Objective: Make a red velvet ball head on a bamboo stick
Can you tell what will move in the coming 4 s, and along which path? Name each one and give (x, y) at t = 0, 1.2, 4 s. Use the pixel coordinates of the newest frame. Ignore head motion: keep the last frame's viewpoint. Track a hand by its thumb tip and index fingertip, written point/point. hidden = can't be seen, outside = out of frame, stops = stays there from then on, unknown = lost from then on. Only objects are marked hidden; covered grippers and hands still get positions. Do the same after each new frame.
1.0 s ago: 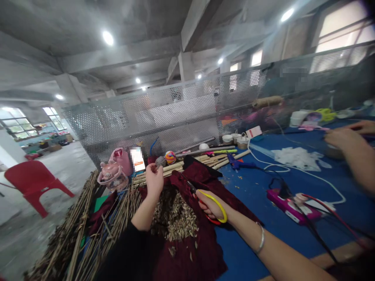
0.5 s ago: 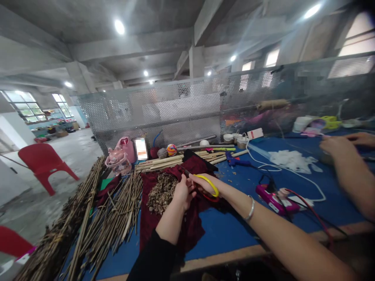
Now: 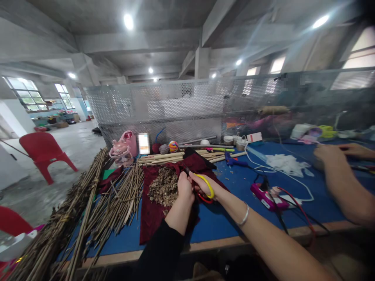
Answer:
scissors with red and yellow handles: (199, 185) (199, 183) (198, 171)
right hand: (189, 171)/(192, 184) (188, 167)/(190, 183) (187, 158)/(188, 168)

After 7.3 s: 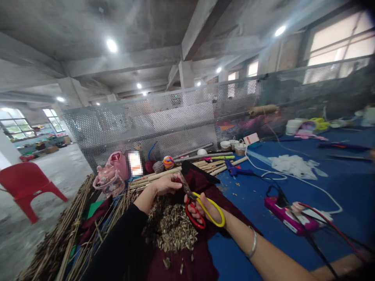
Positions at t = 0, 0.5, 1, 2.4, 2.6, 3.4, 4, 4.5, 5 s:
scissors with red and yellow handles: (199, 205) (200, 203) (214, 187) (274, 253) (261, 238) (239, 205) stops
red velvet square with dried filling: (176, 233) (177, 238) (173, 239) (173, 239) (173, 239) (173, 239) (180, 240) (184, 238) (184, 235)
red velvet offcut: (220, 198) (220, 198) (207, 206) (158, 238) (136, 242) (84, 249) stops
left hand: (183, 186)/(184, 183) (187, 183)/(186, 188) (172, 165)/(164, 155) (154, 217)/(155, 204) unknown
right hand: (203, 192)/(186, 202) (209, 188)/(188, 197) (199, 185)/(205, 182) (249, 244)/(251, 228) (239, 228)/(246, 215) (201, 266)/(213, 262) (224, 248)/(234, 256) (189, 195)/(182, 192) (189, 196)/(188, 194)

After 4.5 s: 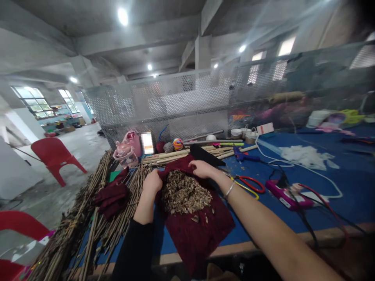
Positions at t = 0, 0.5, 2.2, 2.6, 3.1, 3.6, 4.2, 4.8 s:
red velvet square with dried filling: (189, 203) (189, 202) (190, 204) (191, 205) (191, 199) (197, 198) (193, 197) (192, 195)
left hand: (161, 178)/(162, 175) (167, 161)/(169, 164) (182, 154)/(182, 153) (163, 168)/(162, 166) (156, 181)/(156, 178) (163, 177)/(163, 174) (210, 256)/(214, 251) (199, 229)/(203, 228)
right hand: (196, 172)/(190, 169) (196, 173)/(195, 171) (204, 165)/(201, 164) (214, 187)/(221, 192) (231, 208)/(234, 214) (211, 239)/(211, 237) (222, 215)/(221, 216) (219, 215)/(222, 201)

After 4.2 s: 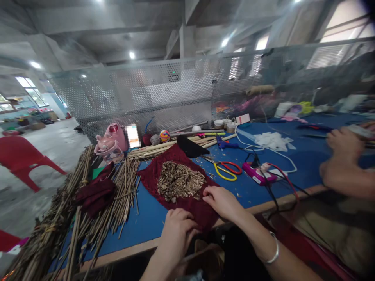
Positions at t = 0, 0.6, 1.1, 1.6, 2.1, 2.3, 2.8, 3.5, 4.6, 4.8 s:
red velvet square with dried filling: (180, 184) (179, 181) (172, 171) (176, 171) (172, 169) (175, 172) (174, 175) (178, 176) stops
left hand: (197, 232)/(199, 228) (186, 211)/(190, 210) (150, 157)/(149, 158) (172, 172)/(174, 170) (179, 182)/(183, 179) (179, 183)/(183, 180) (171, 179)/(178, 174) (168, 177)/(174, 163) (167, 178)/(174, 170) (166, 178)/(173, 170)
right hand: (206, 197)/(206, 198) (204, 196)/(206, 184) (173, 162)/(171, 161) (173, 152)/(172, 155) unknown

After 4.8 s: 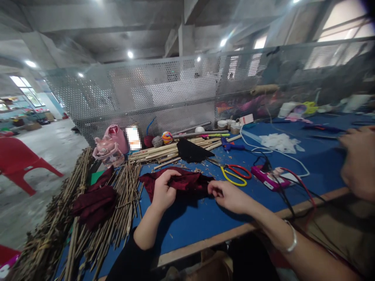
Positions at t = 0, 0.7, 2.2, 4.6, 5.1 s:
red velvet square with dried filling: (183, 183) (183, 183) (187, 179) (187, 177) (184, 182)
left hand: (173, 185)/(181, 177) (173, 185)/(181, 177) (157, 174)/(161, 193) unknown
right hand: (219, 200)/(209, 195) (210, 177)/(206, 177) (197, 171)/(195, 168) (181, 166)/(182, 171) (181, 186)/(179, 189)

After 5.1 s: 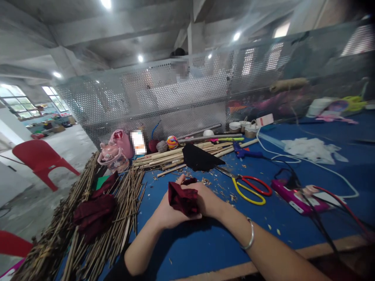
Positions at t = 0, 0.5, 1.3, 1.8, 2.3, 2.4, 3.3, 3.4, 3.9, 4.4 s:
red velvet square with dried filling: (186, 197) (190, 191) (190, 192) (187, 195) (186, 199) (185, 198) (192, 189) (192, 190) (194, 191) (195, 191)
left hand: (199, 218)/(189, 179) (191, 206)/(176, 181) (186, 207)/(164, 172) (169, 186)/(176, 182) (177, 191)/(180, 185) (175, 191)/(180, 186) (186, 209)/(187, 208) (183, 208)/(183, 208) (188, 205)/(188, 207) (185, 199)/(189, 200)
right hand: (183, 202)/(180, 205) (187, 183)/(186, 188) (187, 180)/(186, 186) (185, 186)/(187, 195) (181, 193)/(183, 197) (181, 192)/(185, 198) (190, 182)/(191, 183) (190, 181)/(190, 181) (191, 182)/(190, 185) (192, 183)/(192, 184)

